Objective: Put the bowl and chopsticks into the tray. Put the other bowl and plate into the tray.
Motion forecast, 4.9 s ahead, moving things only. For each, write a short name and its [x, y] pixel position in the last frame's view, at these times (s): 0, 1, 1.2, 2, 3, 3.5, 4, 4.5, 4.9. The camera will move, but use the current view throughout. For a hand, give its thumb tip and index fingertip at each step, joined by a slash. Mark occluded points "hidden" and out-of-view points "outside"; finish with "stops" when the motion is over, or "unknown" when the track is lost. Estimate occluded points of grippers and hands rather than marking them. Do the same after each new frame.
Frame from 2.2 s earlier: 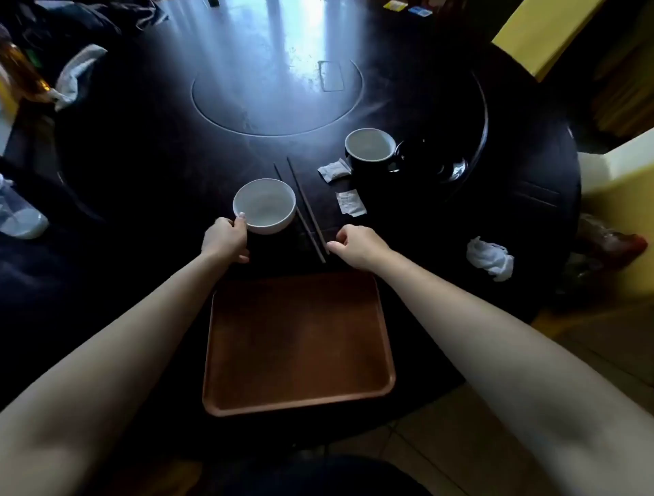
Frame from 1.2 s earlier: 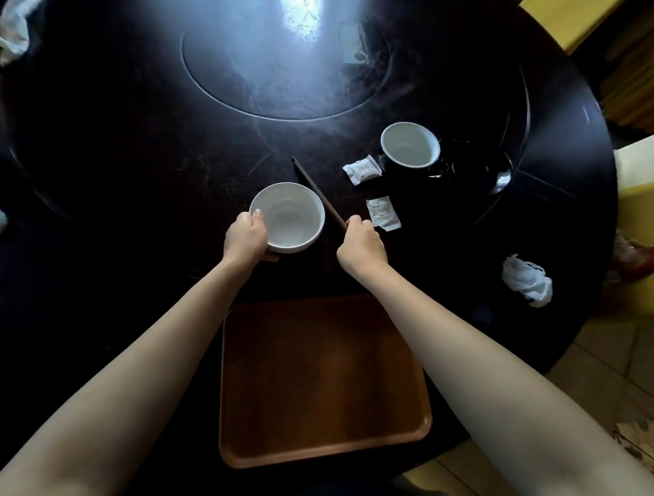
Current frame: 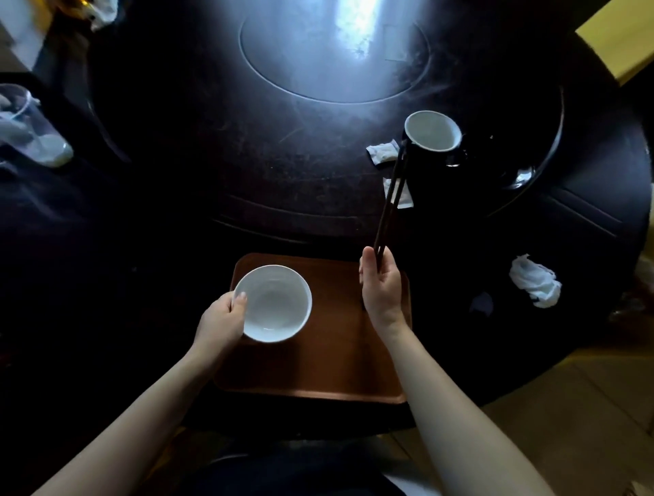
white bowl: [273, 303] [280, 316] [282, 302] [285, 280] stops
pair of dark chopsticks: [384, 225] [323, 283] [327, 273] [330, 271] [330, 271] [330, 271] [330, 271] hidden hidden
black cup with white interior: [432, 138] [432, 138] [432, 138] [432, 138] [431, 137] [425, 143] [371, 162] [324, 197] [310, 215]
black saucer: [499, 164] [499, 164] [499, 164] [499, 164] [494, 160] [494, 163] [447, 197] [384, 307] [364, 310]
left hand: [241, 290]/[252, 298] [253, 304]/[260, 305] [256, 296]/[263, 298] [262, 270]/[258, 252] [414, 129]/[406, 146] [404, 151]/[399, 151] [351, 174]/[353, 173] [302, 214]/[309, 207] [288, 228]/[298, 225]
right hand: [367, 247]/[362, 266] [353, 293]/[348, 277] [358, 283]/[358, 273] [375, 280]/[371, 269] [510, 183]/[504, 192] [509, 190]/[503, 188] [470, 221]/[478, 222] [419, 318]/[420, 319] [398, 320]/[401, 322]

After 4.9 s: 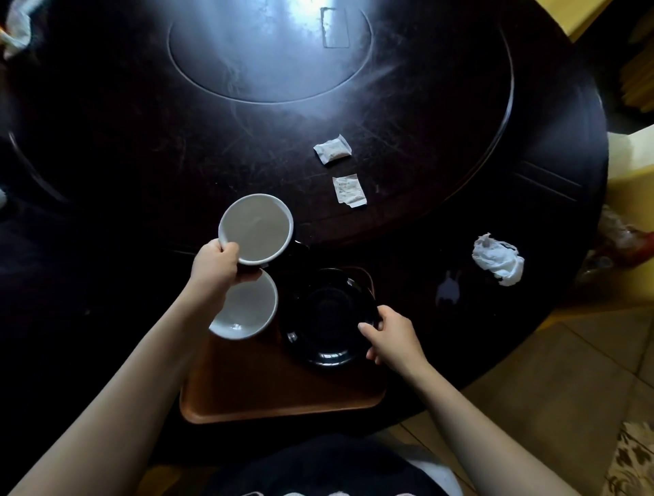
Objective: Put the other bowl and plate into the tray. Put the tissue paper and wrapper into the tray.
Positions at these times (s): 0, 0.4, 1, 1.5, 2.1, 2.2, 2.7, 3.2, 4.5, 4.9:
black cup with white interior: [256, 231] [268, 250] [299, 267] [314, 292] [321, 308] stops
black saucer: [330, 317] [326, 315] [338, 331] stops
small white wrapper: [332, 149] [332, 149] [332, 149] [332, 149] [332, 149] [332, 149] [332, 149] [332, 149] [347, 171] [414, 203]
flat white wrapper: [349, 190] [349, 190] [349, 190] [349, 190] [349, 190] [349, 190] [349, 190] [349, 190] [379, 172] [424, 197]
left hand: [235, 249]/[246, 243] [242, 258]/[254, 258] [275, 274]/[282, 273] [302, 307]/[307, 309] [316, 326]/[304, 332] [315, 327]/[304, 332] [294, 324]/[286, 353] [315, 186]/[301, 176] [346, 173]/[349, 172] [423, 186]/[425, 201]
right hand: [362, 324]/[366, 325] [364, 310]/[374, 303] [329, 282]/[337, 303] [353, 288]/[364, 298] [357, 300]/[354, 290] [353, 298]/[351, 287] [357, 307]/[350, 297] [361, 198]/[374, 186] [380, 172]/[382, 178] [425, 198]/[433, 198]

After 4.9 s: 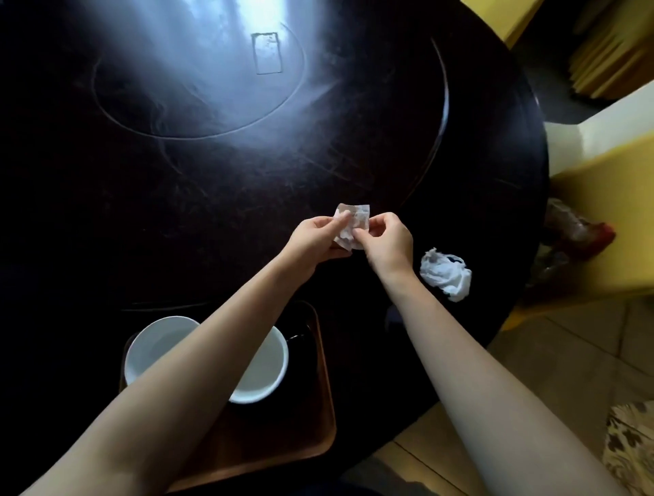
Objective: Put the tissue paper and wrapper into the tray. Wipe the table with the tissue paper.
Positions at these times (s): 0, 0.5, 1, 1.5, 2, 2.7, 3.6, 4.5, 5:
small white wrapper: [344, 231] [374, 257] [369, 282] [365, 313] [244, 405] [165, 448] [159, 433] stops
flat white wrapper: [353, 224] [378, 265] [373, 288] [365, 321] [245, 414] [169, 454] [159, 442] stops
crumpled white tissue: [446, 274] [440, 270] [444, 280] [429, 313] [302, 411] [197, 432] [203, 436] [189, 449] [189, 445]
left hand: [349, 214]/[355, 228] [377, 259]/[379, 259] [373, 283]/[376, 283] [368, 316]/[375, 313] [245, 409]/[251, 397] [161, 451]/[163, 439] [128, 470]/[110, 433] [136, 464]/[113, 427] [187, 460]/[186, 425]
right hand: [354, 225]/[364, 223] [452, 279]/[446, 260] [456, 288]/[452, 283] [434, 315]/[436, 313] [297, 410]/[302, 409] [208, 452]/[201, 423] [227, 455]/[231, 429] [196, 432]/[202, 427] [198, 430]/[192, 433]

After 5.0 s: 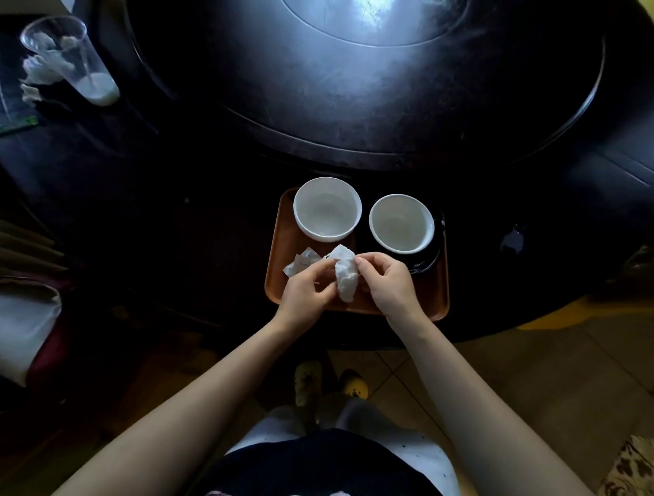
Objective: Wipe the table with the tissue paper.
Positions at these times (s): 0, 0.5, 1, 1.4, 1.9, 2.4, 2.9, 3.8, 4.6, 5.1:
crumpled white tissue: [343, 271] [337, 281] [335, 283] stops
small piece of white tissue: hidden [362, 272] [398, 273] [456, 261] [515, 278] [541, 272] [535, 192] [527, 228] [509, 216] [530, 269]
left hand: [341, 280]/[341, 257] [334, 278]/[333, 269] [388, 266]/[399, 243] [448, 255]/[462, 252] [525, 276]/[526, 264] [546, 267]/[540, 259] [507, 267]/[479, 240] [501, 275]/[471, 248] [501, 280]/[471, 252] [498, 282]/[470, 251]
right hand: [357, 259]/[349, 262] [372, 259]/[367, 261] [398, 257]/[394, 252] [481, 260]/[477, 255] [520, 282]/[522, 273] [546, 273]/[547, 268] [543, 193]/[540, 189] [530, 234]/[524, 228] [511, 213]/[507, 214] [537, 270]/[529, 267]

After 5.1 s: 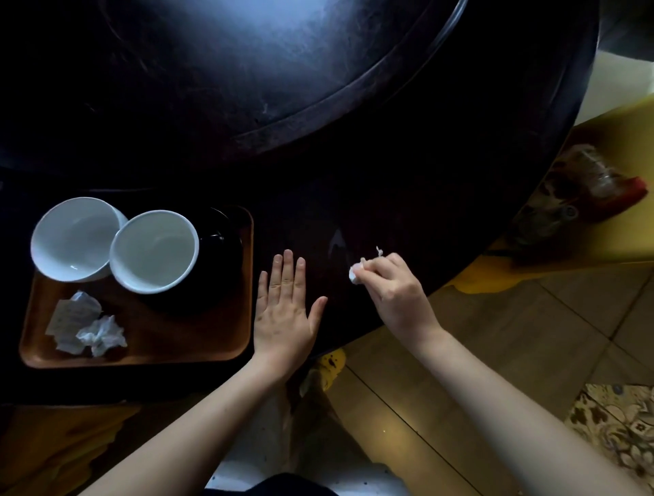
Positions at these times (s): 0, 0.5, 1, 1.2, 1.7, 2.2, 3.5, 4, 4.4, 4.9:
small piece of white tissue: [358, 272] [365, 261] [329, 255] [346, 296] [398, 298] [390, 254] [318, 239] [337, 349] [351, 335] [219, 322]
left hand: [320, 293]/[294, 257] [319, 293]/[292, 257] [320, 293]/[293, 258] [319, 294]/[292, 258] [322, 298]/[294, 257] [321, 299]/[294, 258] [315, 350]/[293, 304] [311, 353]/[294, 310] [299, 361]/[296, 312] [114, 374]/[128, 356]
right hand: [365, 273]/[357, 269] [361, 255]/[360, 252] [327, 256]/[332, 254] [347, 296]/[349, 294] [403, 296]/[395, 295] [398, 244]/[397, 241] [321, 241]/[315, 237] [338, 366]/[330, 355] [341, 353]/[339, 338] [178, 338]/[183, 335]

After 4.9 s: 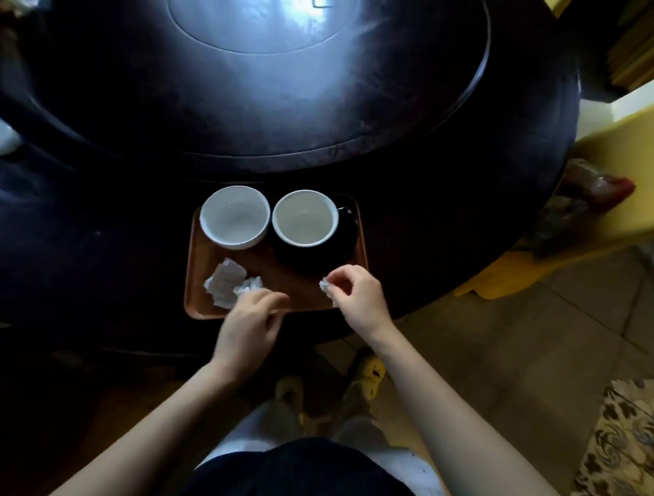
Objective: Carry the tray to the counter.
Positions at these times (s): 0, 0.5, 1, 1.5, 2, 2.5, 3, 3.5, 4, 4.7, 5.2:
white bowl: [235, 217] [235, 217] [235, 217] [235, 217] [235, 217] [234, 218] [228, 218] [227, 219] [240, 216] [333, 205] [516, 274]
black cup with white interior: [305, 220] [305, 220] [305, 220] [305, 220] [305, 220] [305, 221] [299, 221] [298, 223] [316, 224] [435, 243] [643, 371]
black saucer: [318, 245] [318, 245] [318, 245] [318, 245] [318, 245] [317, 243] [311, 245] [311, 247] [326, 249] [432, 275] [595, 397]
small white wrapper: [225, 278] [225, 278] [225, 278] [225, 278] [225, 278] [224, 280] [224, 279] [222, 281] [231, 283] [298, 288] [422, 345]
flat white wrapper: [225, 285] [225, 285] [225, 285] [225, 285] [225, 285] [223, 285] [224, 284] [222, 287] [231, 288] [297, 296] [416, 354]
crumpled white tissue: [249, 286] [249, 286] [249, 286] [249, 286] [249, 286] [251, 293] [250, 293] [249, 295] [260, 299] [330, 321] [440, 396]
small piece of white tissue: [328, 289] [279, 282] [288, 286] [287, 291] [287, 291] [287, 290] [286, 290] [285, 293] [297, 297] [369, 319] [471, 400]
brown rectangular tray: [276, 257] [276, 257] [276, 257] [276, 257] [276, 257] [277, 259] [275, 258] [275, 260] [290, 262] [376, 283] [516, 380]
left hand: [283, 310]/[284, 301] [195, 281]/[185, 265] [194, 270]/[187, 262] [196, 250]/[186, 254] [197, 232]/[185, 244] [196, 233]/[185, 247] [196, 233]/[184, 247] [192, 236]/[186, 253] [203, 234]/[207, 244] [281, 211]/[280, 223] [425, 237]/[405, 247]
right hand: [325, 284]/[328, 282] [278, 291]/[267, 279] [283, 283]/[283, 272] [359, 249]/[368, 249] [362, 232]/[370, 238] [361, 223]/[371, 235] [352, 230]/[370, 235] [360, 231]/[368, 240] [373, 240]/[367, 246] [493, 276]/[480, 296] outside

